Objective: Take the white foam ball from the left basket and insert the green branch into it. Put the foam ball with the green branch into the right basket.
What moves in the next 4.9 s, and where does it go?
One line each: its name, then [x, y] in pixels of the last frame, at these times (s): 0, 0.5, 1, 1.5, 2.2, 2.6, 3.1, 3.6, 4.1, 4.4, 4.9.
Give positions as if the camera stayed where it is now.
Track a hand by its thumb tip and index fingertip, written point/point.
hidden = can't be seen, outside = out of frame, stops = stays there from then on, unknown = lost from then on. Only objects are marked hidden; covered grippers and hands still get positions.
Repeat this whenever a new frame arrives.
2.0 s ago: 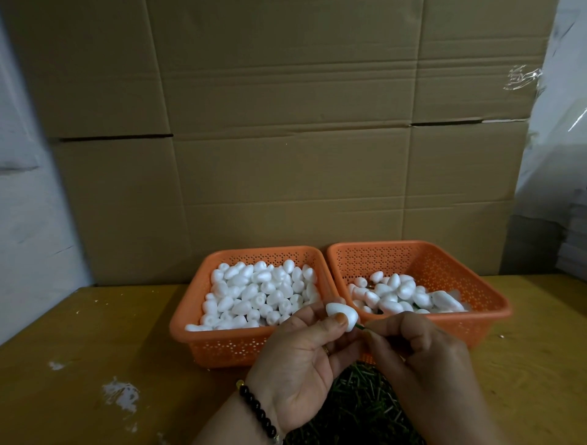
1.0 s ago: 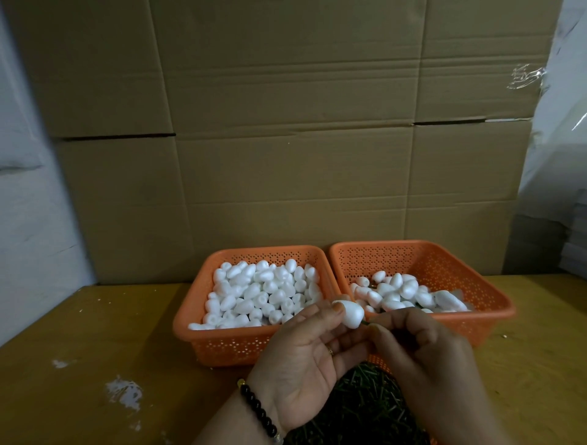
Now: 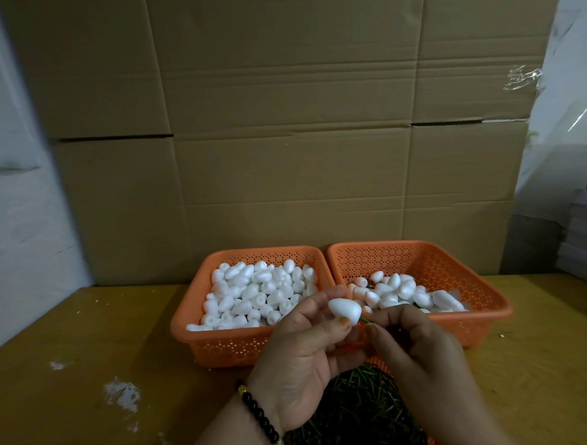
white foam ball: [345, 310] [348, 311] [437, 281] [451, 290] [480, 308] stops
short green branch: [366, 320] [367, 320] [451, 290] hidden hidden hidden hidden hidden hidden hidden hidden
white foam ball: hidden hidden hidden hidden hidden hidden hidden [261, 274] [268, 267] [255, 260] [306, 293]
short green branch: hidden hidden hidden hidden hidden hidden hidden hidden [334, 363] [333, 365] [354, 329]
left hand: [359, 326]/[354, 292] [359, 318]/[350, 301] [339, 314]/[331, 300] [321, 307]/[316, 293] [271, 320]/[263, 317] unknown
right hand: [365, 334]/[364, 332] [367, 331]/[366, 331] [456, 297]/[460, 299] [448, 298]/[447, 289] [327, 423]/[306, 391] unknown

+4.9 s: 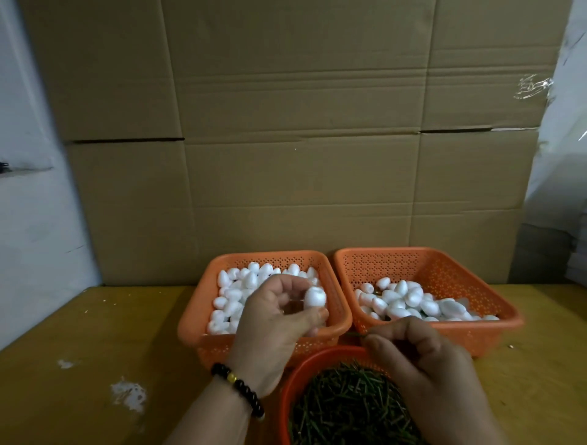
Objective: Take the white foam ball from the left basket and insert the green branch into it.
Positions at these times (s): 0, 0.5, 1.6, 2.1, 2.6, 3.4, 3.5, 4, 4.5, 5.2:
white foam ball: [315, 298] [330, 310] [330, 318] [340, 316] [342, 316] [340, 313] [340, 314] [350, 320] [353, 327] [353, 327]
short green branch: [363, 336] [373, 342] [378, 321] [376, 322] [377, 328] [371, 324] [368, 325] [368, 332] [369, 338] [367, 339]
left hand: [323, 314]/[315, 290] [332, 313]/[339, 291] [339, 334]/[354, 300] [344, 326]/[359, 309] [340, 321]/[362, 310] [348, 328]/[346, 300] [350, 326]/[347, 299] [354, 339]/[357, 311] [359, 347]/[363, 319] [356, 346]/[357, 316]
right hand: [366, 349]/[363, 335] [382, 344]/[388, 351] [383, 341]/[372, 338] [382, 339]/[370, 336] [386, 338]/[370, 323] [381, 344]/[377, 328] [379, 345]/[375, 330] [370, 344]/[371, 338] [367, 349]/[371, 353] [364, 350]/[367, 347]

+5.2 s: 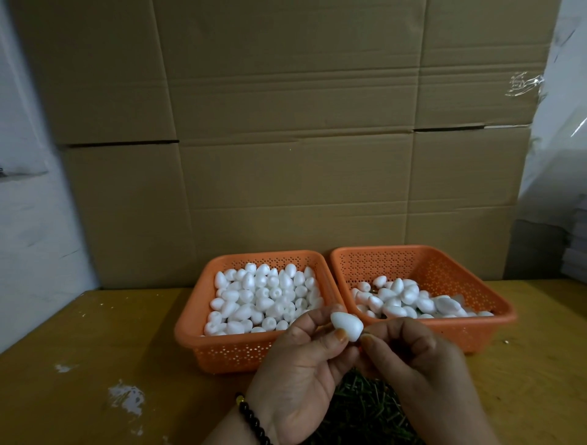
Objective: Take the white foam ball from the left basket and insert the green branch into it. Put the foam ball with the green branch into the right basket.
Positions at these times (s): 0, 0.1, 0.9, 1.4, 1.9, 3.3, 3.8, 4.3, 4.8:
white foam ball: [348, 326] [345, 323] [356, 334] [352, 327] [401, 296] hidden hidden hidden hidden
short green branch: [361, 337] [364, 334] [373, 331] hidden hidden hidden hidden hidden hidden
left hand: [350, 344]/[352, 315] [349, 339]/[350, 313] [364, 339]/[365, 329] [357, 344]/[354, 320] [354, 347]/[344, 320] [257, 325]/[255, 323] unknown
right hand: [359, 348]/[361, 345] [355, 355]/[363, 332] [351, 359]/[359, 320] [368, 343]/[357, 319] [401, 308]/[394, 285] [335, 411]/[316, 377] unknown

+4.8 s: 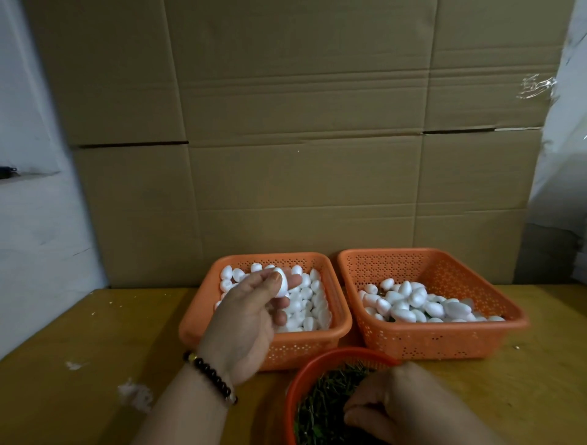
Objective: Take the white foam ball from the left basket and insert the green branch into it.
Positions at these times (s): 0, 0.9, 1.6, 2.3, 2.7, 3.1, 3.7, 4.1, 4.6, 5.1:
white foam ball: [278, 283] [314, 307] [320, 305] [328, 314] [323, 306] [325, 309] [338, 320] [349, 328] [352, 332] [348, 327]
short green branch: hidden hidden hidden hidden [356, 353] [357, 342] [356, 336] [363, 343] [364, 346] [361, 342]
left hand: [284, 277]/[291, 273] [313, 303]/[334, 298] [326, 316]/[324, 291] [339, 337]/[343, 304] [328, 310]/[332, 292] [324, 305]/[344, 296] [343, 320]/[351, 314] [354, 331]/[360, 317] [358, 337]/[365, 320] [353, 331]/[362, 319]
right hand: [341, 419]/[331, 400] [348, 412]/[361, 404] [347, 404]/[363, 394] [357, 392]/[356, 388] [370, 370]/[354, 354] [362, 358]/[354, 333] [362, 364]/[362, 346] [365, 366]/[365, 353] [364, 364]/[371, 363] [359, 365]/[367, 348]

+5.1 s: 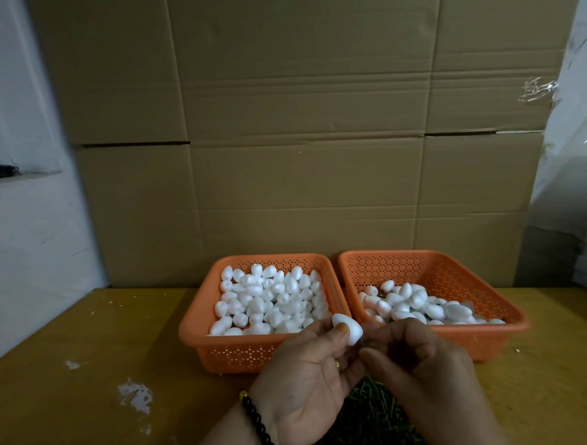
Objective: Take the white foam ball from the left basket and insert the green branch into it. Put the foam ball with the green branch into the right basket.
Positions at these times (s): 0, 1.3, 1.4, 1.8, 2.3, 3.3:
white foam ball: [349, 328] [360, 336] [364, 337] [444, 289] [467, 314] [469, 305]
left hand: [353, 333]/[363, 321] [359, 340]/[384, 330] [364, 341]/[390, 333] [355, 336]/[366, 339] [323, 314]/[323, 296] [297, 306]/[294, 309]
right hand: [360, 366]/[367, 349] [357, 362]/[362, 327] [357, 360]/[362, 330] [437, 294]/[441, 282] [439, 311]/[431, 296] [339, 425]/[327, 401]

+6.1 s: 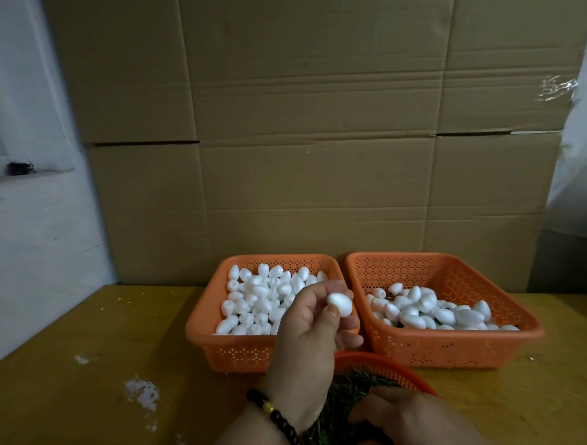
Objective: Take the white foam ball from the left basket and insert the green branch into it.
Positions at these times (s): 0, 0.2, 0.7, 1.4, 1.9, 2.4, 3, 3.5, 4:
white foam ball: hidden [335, 304] [337, 307] [337, 311] [343, 316] [348, 319] [360, 323] [368, 329] [375, 335]
short green branch: hidden hidden hidden hidden [388, 349] [396, 336] [384, 337] [388, 341] [391, 347]

